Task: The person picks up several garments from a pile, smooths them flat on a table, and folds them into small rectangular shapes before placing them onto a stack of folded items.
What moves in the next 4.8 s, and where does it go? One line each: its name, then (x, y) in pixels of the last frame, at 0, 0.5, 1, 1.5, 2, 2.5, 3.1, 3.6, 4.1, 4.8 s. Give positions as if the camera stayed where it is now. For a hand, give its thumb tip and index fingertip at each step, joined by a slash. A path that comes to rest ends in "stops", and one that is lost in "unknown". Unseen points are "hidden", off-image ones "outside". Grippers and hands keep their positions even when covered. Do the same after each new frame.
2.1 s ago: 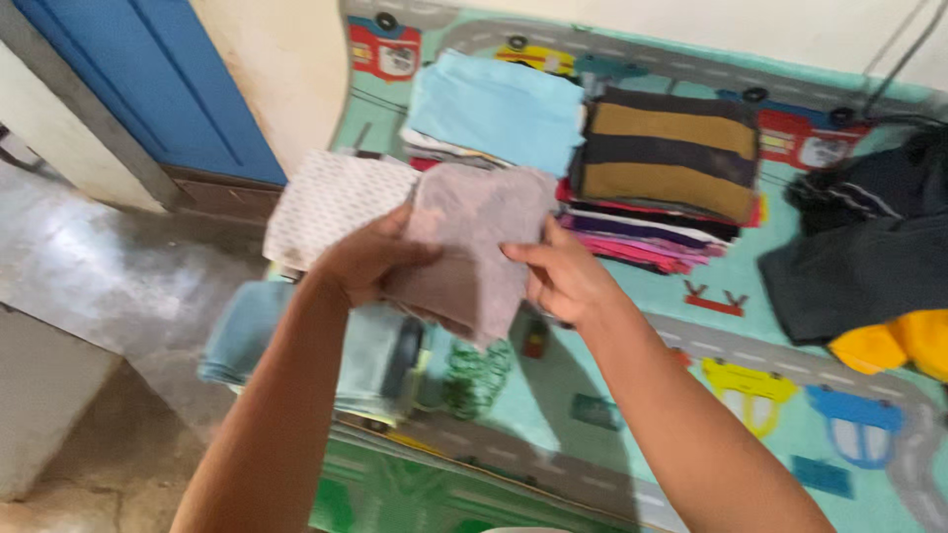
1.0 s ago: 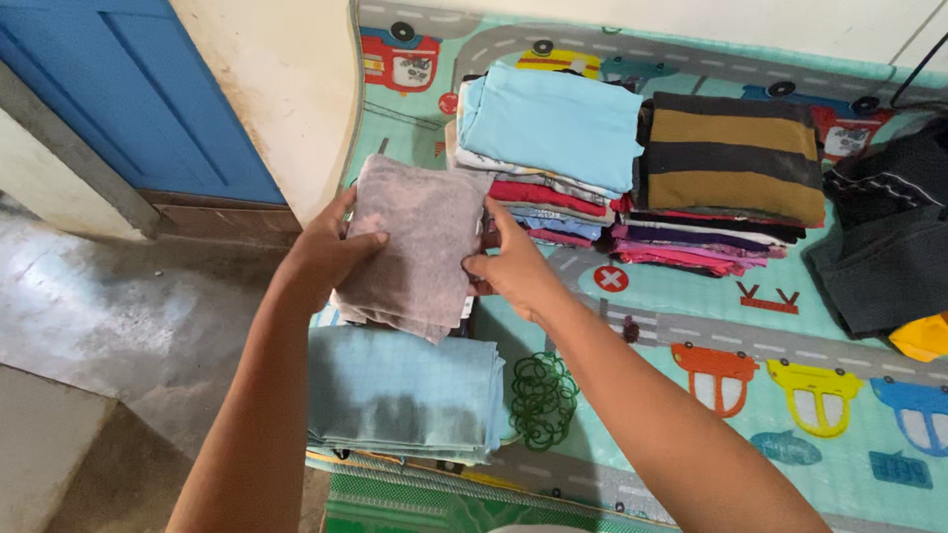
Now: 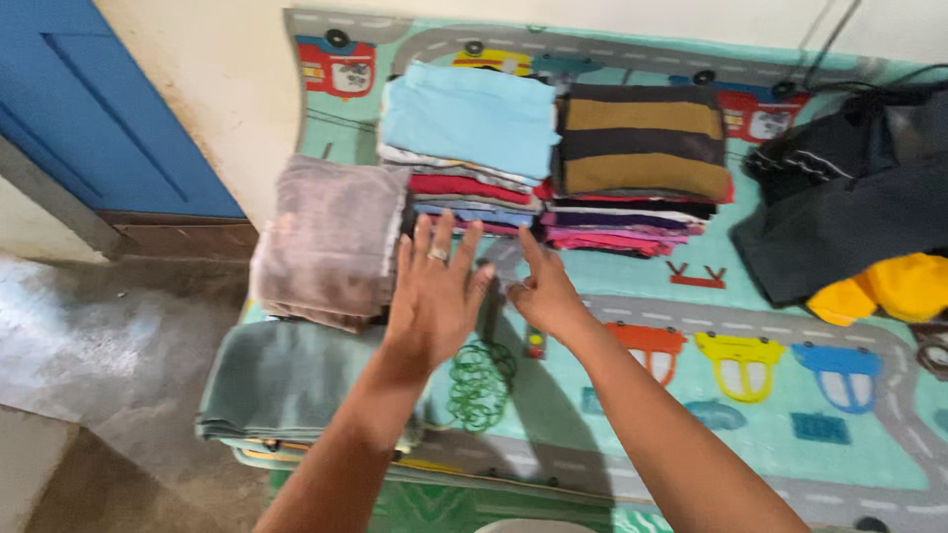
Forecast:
purple floral top: hidden outside outside outside outside outside outside outside outside (823, 332)
left hand: (488, 268)/(474, 220) (586, 320)/(569, 278) (604, 332)/(588, 293) (594, 334)/(584, 295) (627, 348)/(616, 314) (782, 376)/(763, 341) (835, 392)/(809, 357) (907, 355)/(885, 309) (865, 325)/(851, 326) (609, 316)/(607, 308)
right hand: (512, 290)/(526, 227) (643, 330)/(660, 262) (664, 345)/(678, 278) (655, 354)/(679, 293) (700, 361)/(727, 303) (909, 344)/outside outside (947, 309)/(943, 299) (904, 301)/(906, 288) (892, 271)/(879, 262)

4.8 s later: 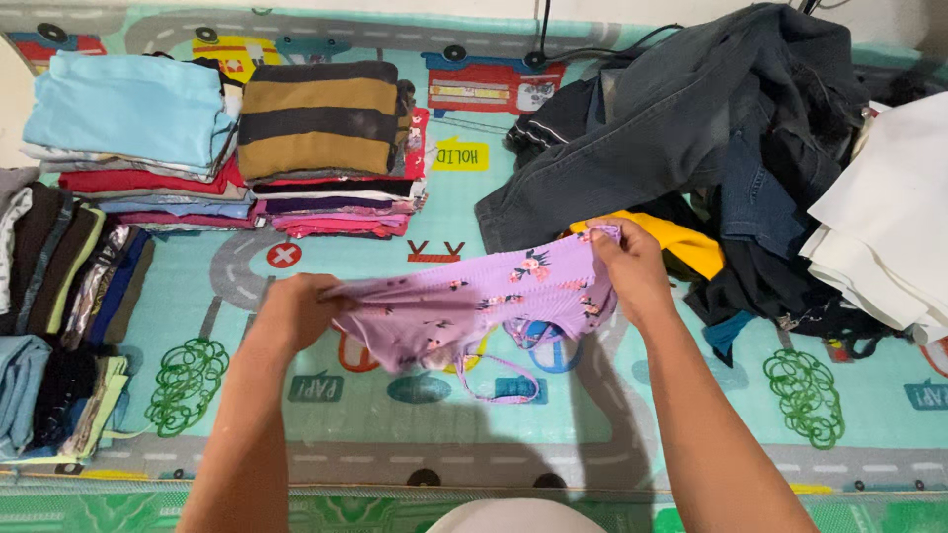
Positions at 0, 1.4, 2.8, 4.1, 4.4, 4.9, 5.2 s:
purple floral top: (474, 303) (411, 327) (391, 354) (438, 347) stops
left hand: (345, 304)/(347, 296) (324, 372)/(295, 362) (305, 366)/(310, 354) (412, 429)/(421, 394) (401, 407)/(406, 390) (408, 347)/(398, 325) (394, 329)/(388, 328)
right hand: (596, 236)/(591, 229) (519, 368)/(516, 352) (441, 414)/(431, 374) (496, 415)/(482, 396) (487, 392)/(483, 387) (469, 339)/(477, 330) (474, 319)/(482, 323)

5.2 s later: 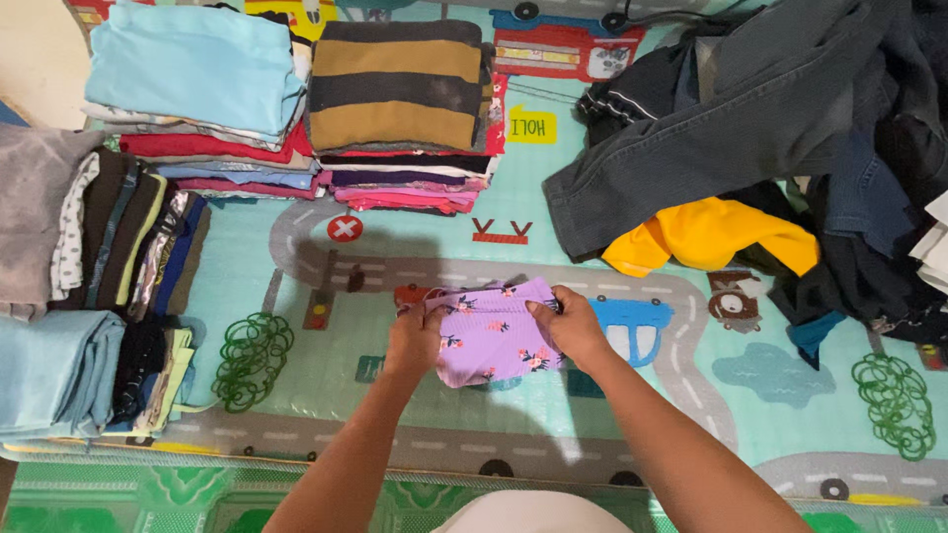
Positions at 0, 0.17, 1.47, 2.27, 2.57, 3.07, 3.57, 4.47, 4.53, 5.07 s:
purple floral top: (493, 333) (494, 335) (495, 343) (497, 354) (494, 344) (457, 320) (384, 316) (103, 350) (103, 348) (114, 351)
left hand: (442, 311)/(434, 309) (442, 313)/(428, 313) (448, 318)/(421, 295) (464, 350)/(458, 339) (449, 326)/(458, 320) (408, 321)/(425, 314) (291, 297)/(324, 289) outside outside (30, 329)/(20, 307)
right hand: (530, 306)/(536, 309) (528, 308)/(533, 306) (523, 328)/(545, 282) (519, 339)/(542, 327) (516, 328)/(519, 316) (461, 292)/(453, 286) (395, 302)/(396, 284) (111, 358)/(128, 279) (103, 358)/(99, 295) (121, 354)/(131, 301)

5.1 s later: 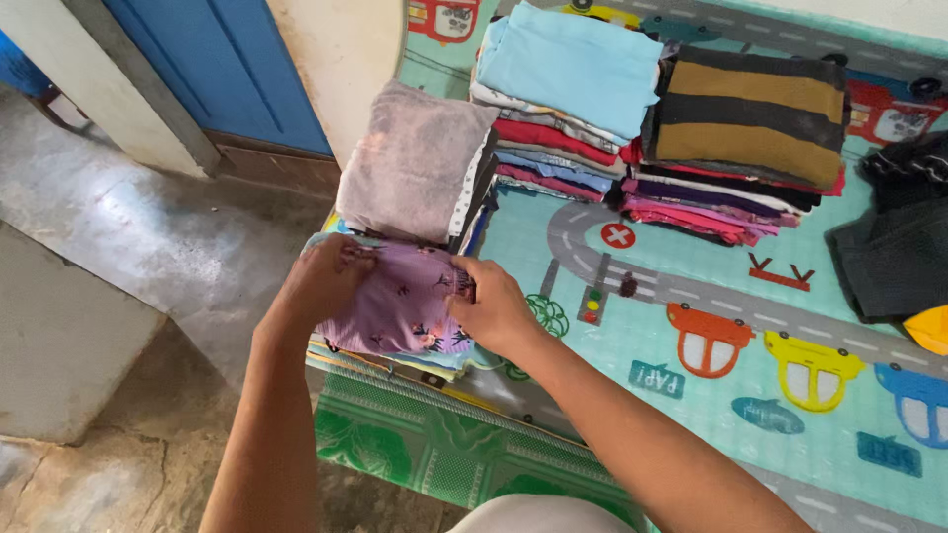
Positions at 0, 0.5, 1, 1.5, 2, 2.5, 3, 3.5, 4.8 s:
purple floral top: (397, 298) (397, 288) (385, 284) (399, 292) (351, 304) stops
left hand: (370, 262)/(360, 243) (359, 290)/(298, 273) (329, 303)/(311, 262) (379, 270)/(367, 237) (474, 267)/(480, 256) (608, 337)/(607, 288) (632, 355)/(628, 303) (638, 359)/(642, 312) outside
right hand: (449, 302)/(456, 259) (455, 303)/(447, 248) (422, 355)/(431, 271) (413, 340)/(428, 271) (516, 322)/(533, 265) (683, 352)/(713, 295) (736, 380)/(768, 326) (756, 381)/(801, 339) outside

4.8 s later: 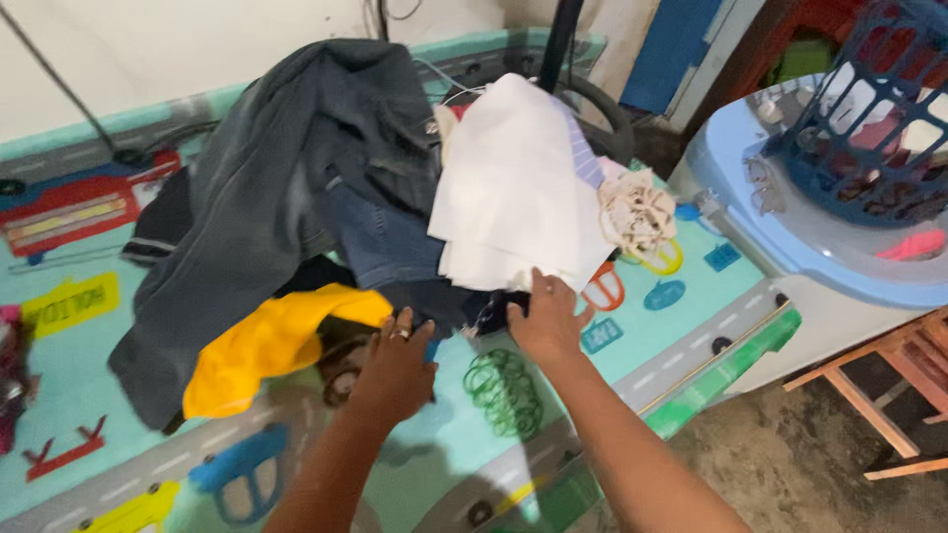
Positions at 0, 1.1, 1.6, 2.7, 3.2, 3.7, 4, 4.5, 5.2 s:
cream strappy crop top: (637, 213) (627, 281) (440, 385) (228, 488) (230, 485) (173, 496) outside outside outside
left hand: (431, 367)/(425, 322) (466, 341)/(471, 320) (398, 386)/(402, 377) outside/(105, 531) (115, 523)/(110, 520) (108, 505)/(114, 506) outside outside outside
right hand: (510, 312)/(540, 270) (522, 305)/(538, 307) (432, 300)/(425, 270) (320, 457)/(364, 393) (374, 452)/(394, 410) (328, 392)/(345, 357) (287, 353)/(281, 308) (330, 434)/(362, 430) (252, 424)/(271, 362)

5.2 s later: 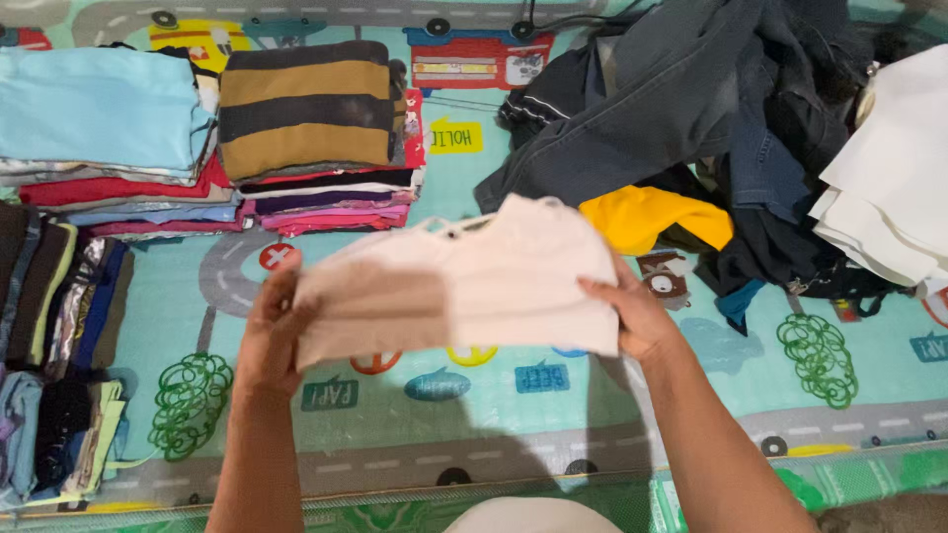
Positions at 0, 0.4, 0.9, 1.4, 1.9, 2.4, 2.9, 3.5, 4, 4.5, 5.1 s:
cream strappy crop top: (462, 289) (467, 350) (463, 357) (465, 360) (456, 352) (475, 349) (528, 343) (522, 335) (513, 338) (501, 321) (495, 324)
left hand: (316, 300)/(299, 258) (336, 354)/(333, 370) (355, 369)/(350, 370) (368, 351)/(358, 333) (338, 370)/(312, 348) (376, 335)/(372, 328) (556, 362)/(542, 331) (476, 417)/(473, 375) (463, 391)/(465, 369) (443, 311)/(434, 318) (442, 312)/(405, 299)
right hand: (584, 284)/(588, 245) (569, 330)/(598, 314) (486, 401)/(465, 359) (508, 368)/(502, 334) (540, 332)/(549, 314) (566, 319)/(581, 306) (597, 329)/(598, 311) (564, 395)/(558, 360) (567, 373)/(551, 351) (541, 306)/(545, 289) (529, 309)/(542, 266)

